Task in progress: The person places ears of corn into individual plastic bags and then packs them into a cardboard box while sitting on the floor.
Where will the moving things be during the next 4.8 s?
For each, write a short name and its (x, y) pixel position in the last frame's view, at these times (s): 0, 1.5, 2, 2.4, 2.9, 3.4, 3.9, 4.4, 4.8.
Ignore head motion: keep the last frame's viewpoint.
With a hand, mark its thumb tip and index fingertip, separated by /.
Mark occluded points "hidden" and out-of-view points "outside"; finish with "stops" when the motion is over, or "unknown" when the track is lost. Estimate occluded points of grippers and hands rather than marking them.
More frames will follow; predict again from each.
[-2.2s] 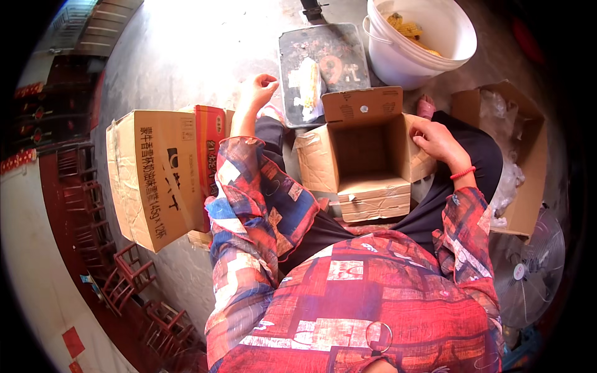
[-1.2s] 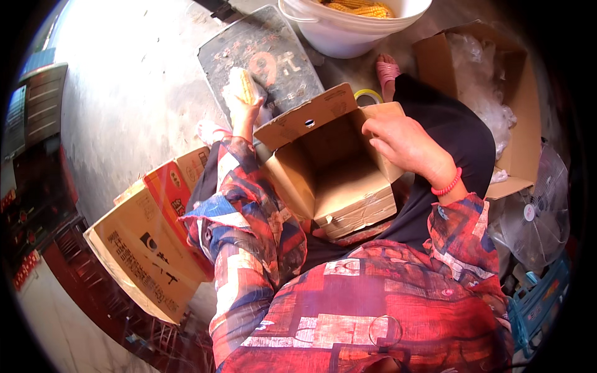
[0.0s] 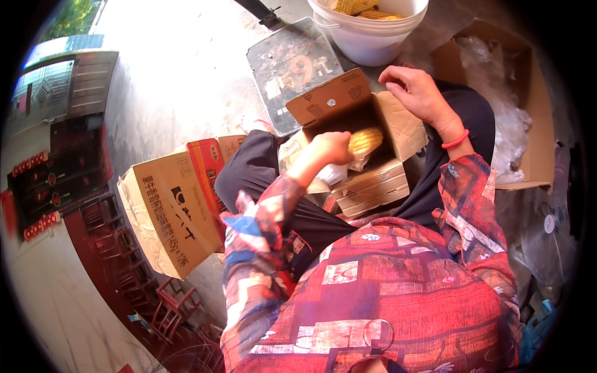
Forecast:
ear of corn wrapped in plastic: (359, 145) (344, 156) stops
clear plastic bag: hidden (499, 146) (506, 133) (512, 134) (507, 125) (506, 130) (498, 130) (499, 129) (504, 89)
left hand: (352, 159)/(346, 142) (352, 153)/(353, 142) (350, 148)/(353, 138) (341, 137)/(344, 128) (336, 137)/(339, 130) (335, 139)/(338, 134) (340, 139)/(342, 133) (346, 137)/(348, 130) (361, 131)/(364, 123)
right hand: (391, 83)/(386, 79) (501, 110)/(499, 111) (478, 131)/(478, 129) (531, 125)/(528, 129) (526, 113)/(529, 121) (468, 110)/(471, 101) (480, 131)/(480, 133) (494, 130)/(491, 126) (512, 85)/(508, 79)

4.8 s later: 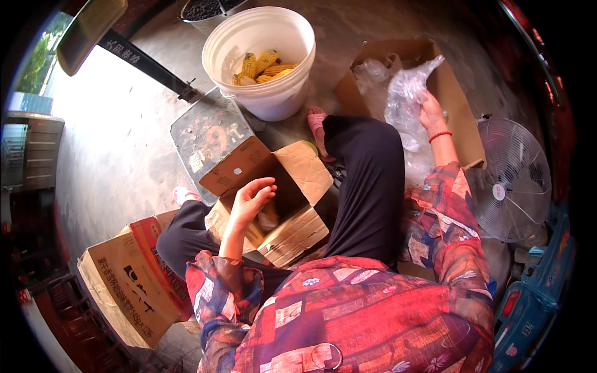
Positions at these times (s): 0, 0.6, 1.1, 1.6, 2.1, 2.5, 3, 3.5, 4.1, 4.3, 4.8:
clear plastic bag: (409, 98) (241, 190) (242, 203) (259, 192) (273, 198) (277, 199) (253, 192) (278, 202) (283, 203) (279, 203) (254, 204)
left hand: (269, 188)/(272, 180) (229, 190)/(231, 180) (230, 195)/(233, 189) (253, 192)/(252, 181) (317, 210)/(312, 202) (328, 230)/(322, 218) (234, 185)/(231, 175) (249, 189)/(251, 181) (260, 194)/(262, 186) (258, 193)/(258, 184) (236, 192)/(244, 184)
right hand: (416, 90)/(411, 86) (271, 183)/(271, 176) (276, 181)/(266, 166) (266, 195)/(262, 197) (287, 196)/(281, 197) (286, 195)/(278, 196) (272, 191)/(266, 190) (295, 149)/(283, 146) outside (215, 41)/(213, 48) (283, 178)/(275, 155)

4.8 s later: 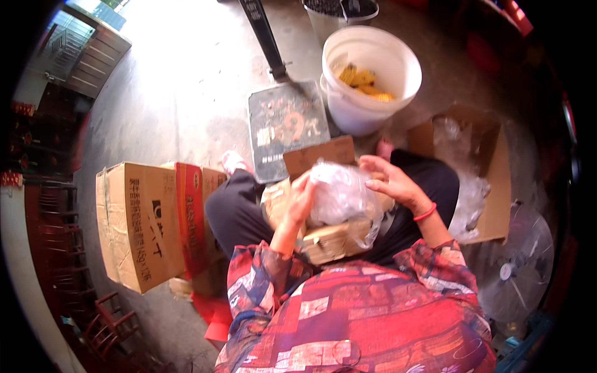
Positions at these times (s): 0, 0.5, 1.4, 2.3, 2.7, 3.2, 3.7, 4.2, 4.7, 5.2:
clear plastic bag: (341, 194) (342, 207) (356, 182) (325, 198) (329, 192) (330, 190) (327, 191) (321, 208) (329, 202) (323, 193)
yellow ear of corn: hidden hidden hidden (370, 78) (370, 78) (371, 108) (378, 96) (348, 188) (350, 211) (346, 210)
white plastic bucket: (369, 79) (369, 79) (369, 79) (372, 77) (376, 88) (376, 96) stops
left hand: (316, 178)/(323, 174) (327, 201)/(326, 167) (310, 190)/(318, 177) (311, 180)/(312, 181) (312, 173)/(309, 176) (315, 169)/(318, 174) (313, 162)/(321, 168) (295, 163)/(312, 164) (313, 176)/(329, 166) (292, 186)/(306, 172)
right hand: (366, 184)/(363, 162) (356, 191)/(357, 190) (343, 211)/(334, 196) (378, 107)/(382, 111) (389, 133)/(390, 134) (376, 127)/(373, 122) (391, 108)/(392, 103) (351, 191)/(351, 158) (325, 203)/(326, 182) (342, 196)/(334, 187)

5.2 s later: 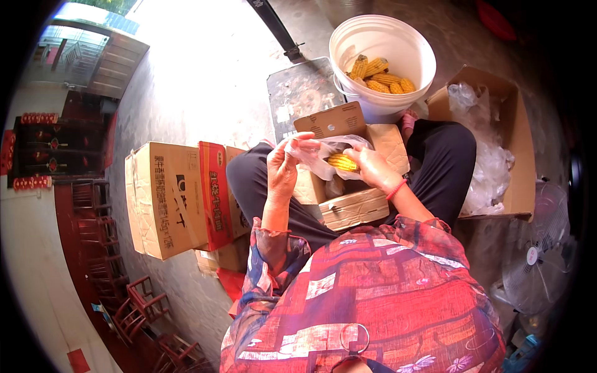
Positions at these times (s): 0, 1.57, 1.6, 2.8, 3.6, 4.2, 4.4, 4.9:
clear plastic bag: (331, 157) (348, 176) (348, 176) (354, 172) (343, 170) (350, 175) (348, 173) (339, 172)
left hand: (292, 145)/(310, 134) (355, 157)/(357, 161) (354, 157)/(357, 165) (355, 161)/(359, 160) (352, 166)/(351, 162) (342, 161)/(341, 156) (344, 163)/(345, 160) (338, 152)/(344, 146)
right hand: (355, 164)/(346, 154) (363, 154)/(341, 151) (364, 150)/(342, 148) (359, 161)/(350, 153) (353, 170)/(342, 146) (353, 157)/(347, 156) (355, 164)/(349, 158) (352, 166)/(347, 161)

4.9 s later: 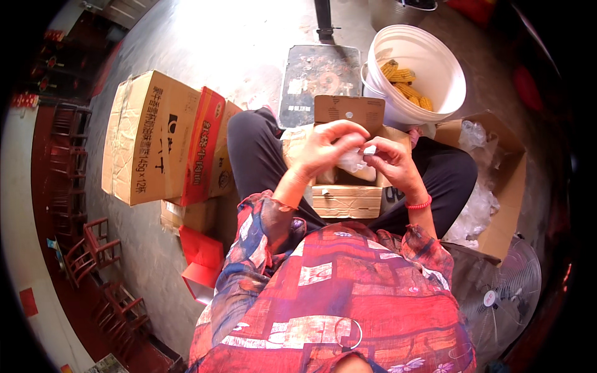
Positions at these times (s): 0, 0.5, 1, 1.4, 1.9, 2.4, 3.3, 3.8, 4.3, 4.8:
clear plastic bag: (354, 160) (357, 176) (360, 139) (350, 130) (332, 130) (272, 93) (311, 101) stops
yellow ear of corn: hidden hidden (331, 151) (324, 137) (325, 140) (268, 87) (314, 96) stops
left hand: (358, 140)/(364, 137) (359, 172)/(368, 155) (325, 121)/(341, 123) (315, 116)/(335, 114) (307, 112)/(329, 107) (247, 73)/(261, 69) (316, 105)/(303, 90) (283, 82)/(271, 79) (301, 78)/(285, 74) (321, 114)/(307, 95)
right hand: (366, 158)/(362, 152) (388, 170)/(380, 158) (412, 126)/(413, 117) (421, 119)/(421, 114) (357, 156)/(350, 141) (355, 159)/(349, 151) (348, 180)/(343, 167) (348, 179)/(345, 168) (347, 187)/(347, 178) (334, 199)/(334, 190)

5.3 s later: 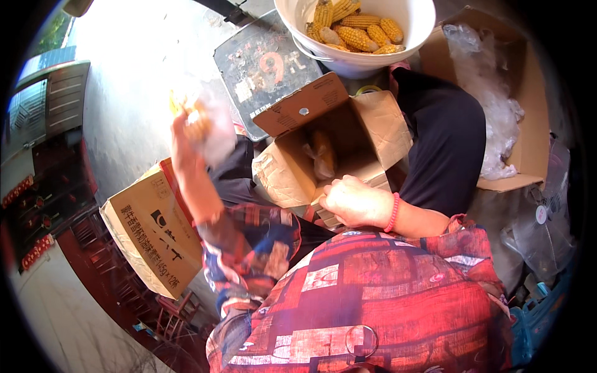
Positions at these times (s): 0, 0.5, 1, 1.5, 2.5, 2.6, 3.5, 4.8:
clear plastic bag: (205, 127) (337, 161) hidden hidden (349, 142) (349, 142) (349, 142) hidden
yellow ear of corn: (194, 118) (338, 156) hidden hidden (349, 142) (349, 142) (349, 142) hidden
clear plastic bag: hidden (496, 140) (496, 140) (496, 140) (489, 132) (491, 132) (491, 66) (317, 151)
left hand: (185, 114)/(190, 109) (343, 151)/(335, 146) (349, 146)/(342, 139) (338, 146)/(336, 139) (281, 135)/(282, 127) (281, 135)/(282, 127) (289, 136)/(296, 126) (308, 139)/(316, 137)
right hand: (336, 215)/(331, 206) (345, 235)/(341, 231) (338, 227)/(335, 225) (376, 182)/(365, 170) (492, 137)/(494, 135) (505, 133)/(504, 131) (489, 79)/(497, 40) (327, 143)/(312, 131)

